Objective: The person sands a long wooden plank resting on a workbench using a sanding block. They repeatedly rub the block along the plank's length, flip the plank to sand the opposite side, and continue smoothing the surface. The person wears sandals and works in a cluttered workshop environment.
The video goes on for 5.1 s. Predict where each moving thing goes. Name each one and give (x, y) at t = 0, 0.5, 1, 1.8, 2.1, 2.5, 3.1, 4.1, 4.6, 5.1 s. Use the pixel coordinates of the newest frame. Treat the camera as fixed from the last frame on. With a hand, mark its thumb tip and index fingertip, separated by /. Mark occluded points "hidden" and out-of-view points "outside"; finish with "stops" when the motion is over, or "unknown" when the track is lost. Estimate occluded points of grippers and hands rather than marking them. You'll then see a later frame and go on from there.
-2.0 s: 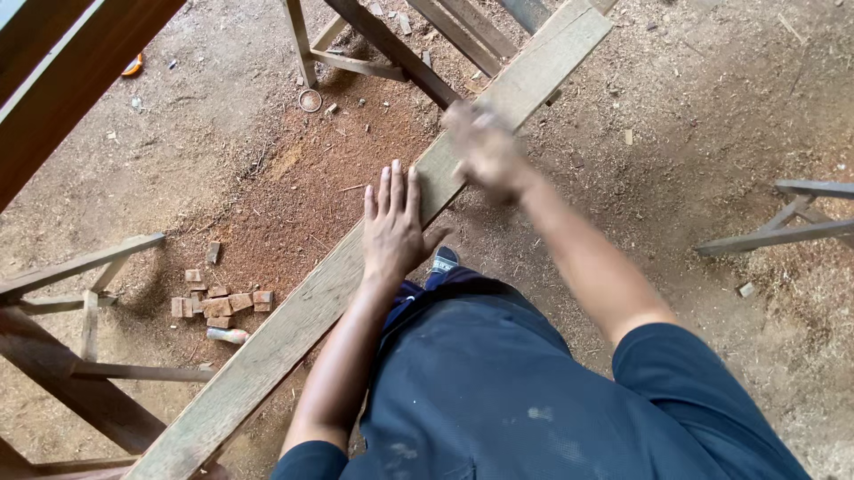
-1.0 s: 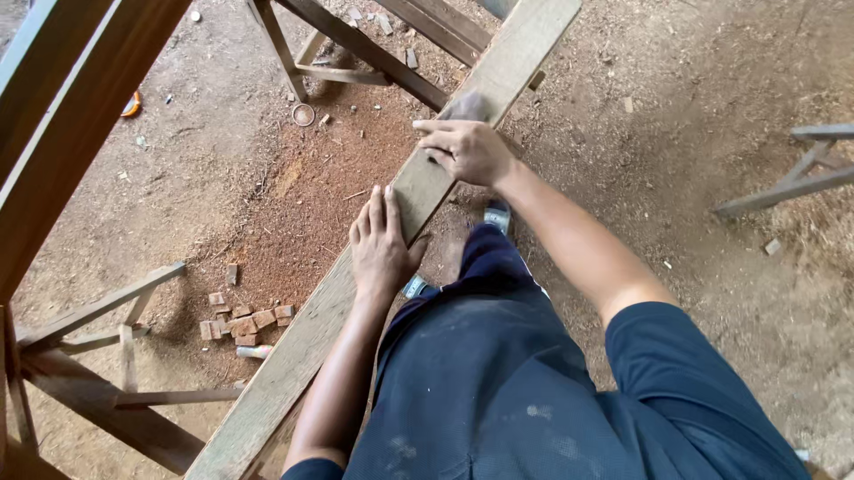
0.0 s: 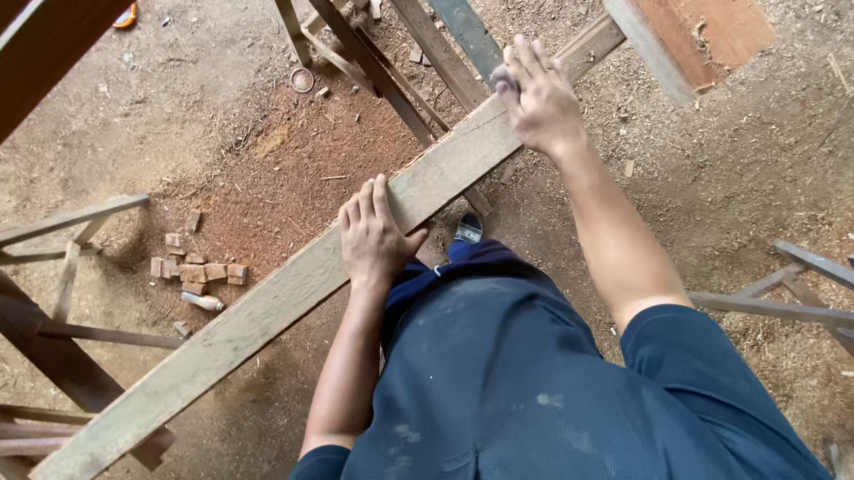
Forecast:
grey sandpaper sanding block: (507, 80) (459, 113) (403, 190) (459, 129) (484, 102) (522, 100) (496, 104) (447, 175) (486, 103) (390, 169)
left hand: (430, 235)/(376, 176) (428, 233)/(374, 175) (426, 229)/(368, 177) (426, 230)/(366, 180) (425, 234)/(367, 176) (435, 242)/(382, 172) (448, 236)/(393, 173) (441, 237)/(420, 196) (337, 233)/(307, 221) (332, 227)/(305, 217)
right hand: (525, 70)/(515, 48) (453, 94)/(463, 102) (389, 183)/(389, 181) (458, 104)/(472, 119) (469, 130)/(458, 126) (502, 127)/(503, 109) (485, 130)/(475, 119) (450, 210)/(431, 187) (462, 127)/(459, 120) (415, 189)/(385, 173)

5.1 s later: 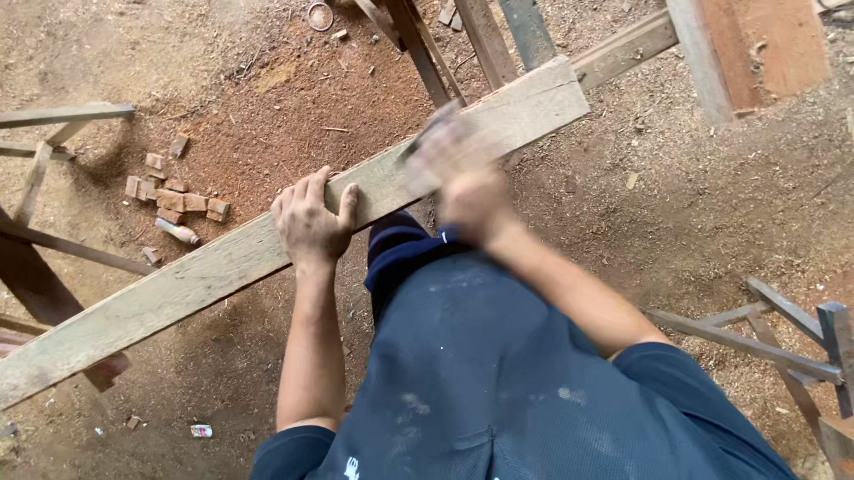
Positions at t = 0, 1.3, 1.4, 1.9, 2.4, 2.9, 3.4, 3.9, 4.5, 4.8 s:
grey sandpaper sanding block: (432, 139) (397, 153) (419, 146) (318, 239) (358, 229) (332, 234) (398, 179) (425, 160) (400, 188) (323, 228)
left hand: (353, 186)/(323, 170) (420, 188)/(393, 161) (448, 181)/(422, 152) (363, 242)/(337, 223) (398, 242)/(371, 223) (367, 247)/(338, 230) (439, 209)/(422, 185) (415, 194)/(404, 188) (411, 208)/(404, 197) (359, 249)/(346, 228)
right hand: (454, 165)/(426, 142) (469, 99)/(472, 79) (471, 90)/(474, 92) (499, 109)/(500, 111) (508, 104)/(512, 113) (501, 130)/(503, 107) (503, 195)/(463, 129) (497, 189)/(459, 118) (497, 188)/(459, 118) (466, 215)/(429, 136)

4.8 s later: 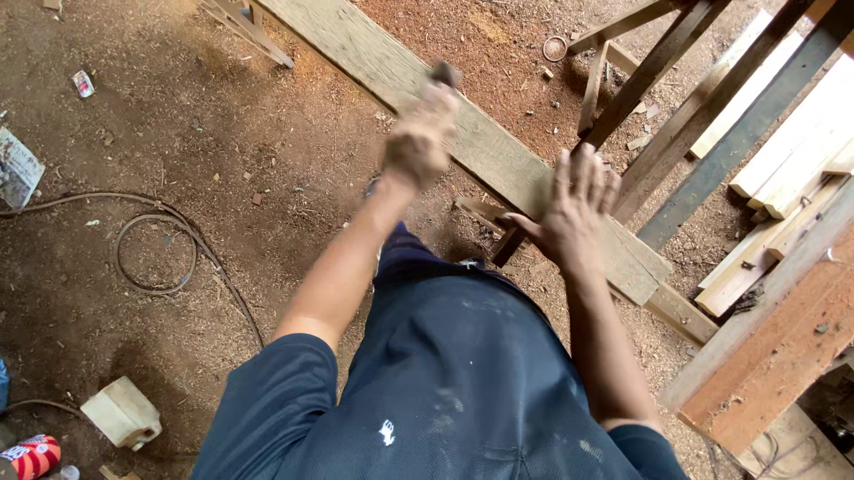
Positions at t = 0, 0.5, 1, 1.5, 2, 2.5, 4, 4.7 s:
grey sandpaper sanding block: (443, 80) outside outside outside outside outside outside outside
left hand: (434, 125)/(446, 105) (358, 45)/(363, 44) outside (338, 25)/outside outside outside outside outside
right hand: (506, 218)/(572, 156) (443, 177)/(509, 105) (437, 154)/(500, 93) (392, 122)/(447, 61) (420, 127)/(454, 63) (338, 60)/outside (310, 40)/outside outside

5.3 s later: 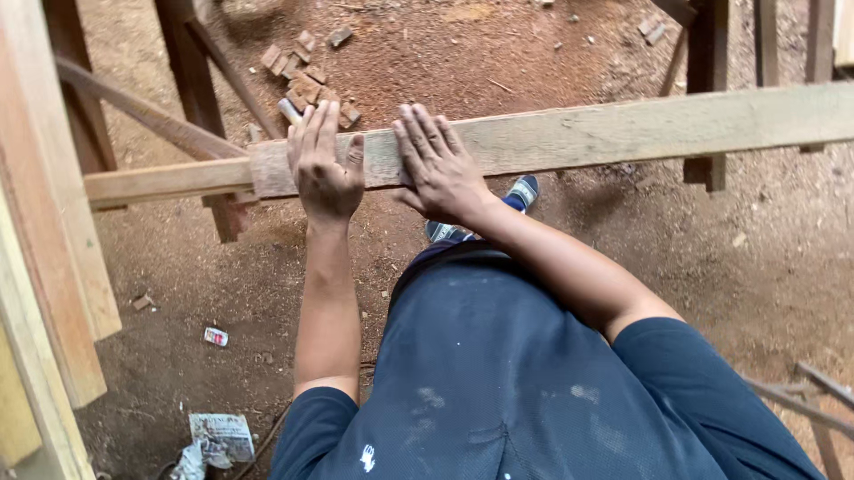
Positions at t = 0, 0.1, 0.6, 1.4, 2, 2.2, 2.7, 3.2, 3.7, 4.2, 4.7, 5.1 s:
grey sandpaper sanding block: (404, 167) (403, 160) (554, 118) (628, 145) (689, 122) (641, 114) (728, 94) (669, 99) (692, 84) (674, 79) (681, 58) (648, 61)
left hand: (356, 135)/(332, 107) (375, 130)/(360, 102) (442, 179)/(419, 115) (502, 201)/(512, 124) (523, 172)/(538, 117) (556, 171)/(584, 97) (573, 166)/(598, 80) (575, 164)/(603, 83) (570, 159)/(602, 81) (566, 155)/(592, 70) (573, 157)/(584, 66) (572, 156)/(585, 66)
right hand: (394, 194)/(400, 120) (406, 172)/(401, 117) (564, 137)/(567, 94) (623, 159)/(642, 136) (652, 151)/(668, 127) (632, 149)/(633, 124) (726, 118)/(733, 92) (693, 128)/(692, 101) (695, 127)/(681, 110) (676, 131)/(655, 113) (685, 81)/(670, 65) (662, 66)/(643, 66)

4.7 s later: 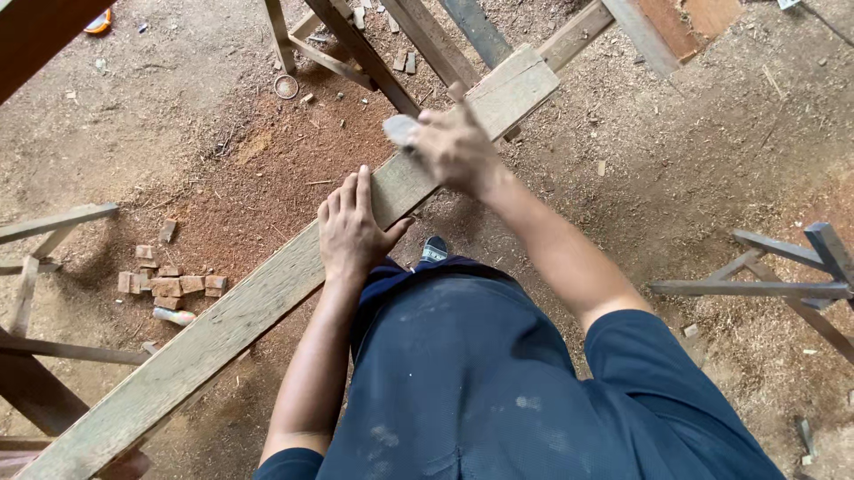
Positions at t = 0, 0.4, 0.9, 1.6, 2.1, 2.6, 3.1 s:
grey sandpaper sanding block: (403, 132) (391, 141) (398, 139) (462, 77) (382, 169) (387, 181) (385, 177)
left hand: (412, 225)/(361, 167) (411, 225)/(362, 167) (409, 224)/(360, 166) (413, 221)/(362, 160) (398, 204)/(379, 166) (413, 223)/(387, 181) (414, 220)/(384, 177)
right hand: (416, 146)/(405, 136) (400, 141)/(394, 144) (403, 136)/(396, 137) (469, 70)/(466, 69) (445, 329)/(412, 308) (591, 467)/outside (621, 467)/(622, 471)

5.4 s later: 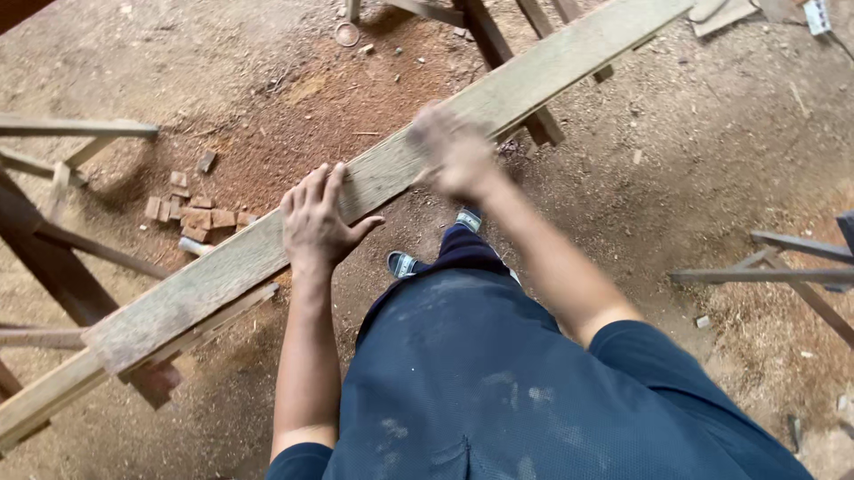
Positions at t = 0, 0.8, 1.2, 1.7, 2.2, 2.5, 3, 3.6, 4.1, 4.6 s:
long pale wooden plank: (387, 168) (387, 168) (387, 168) (421, 171) (429, 181) (427, 175) (415, 204) (419, 204) (426, 203) (400, 226)
grey sandpaper sanding block: (430, 129) (457, 147) (580, 83) (551, 86) (567, 82) (585, 77) (586, 60) (501, 104) (467, 157) (429, 166)
left hand: (385, 220)/(339, 163) (383, 225)/(337, 166) (410, 236)/(404, 172) (387, 227)/(397, 148) (420, 213)/(422, 158) (415, 199)/(405, 170) (405, 235)/(355, 206) (433, 215)/(377, 194) (300, 268)/(247, 298) (311, 263)/(266, 311)
right hand: (423, 165)/(434, 116) (463, 194)/(447, 154) (553, 141)/(577, 68) (548, 124)/(555, 84) (563, 132)/(585, 86) (589, 123)/(603, 74) (599, 47)/(605, 50) (505, 93)/(489, 104) (470, 154)/(448, 147) (426, 170)/(429, 162)

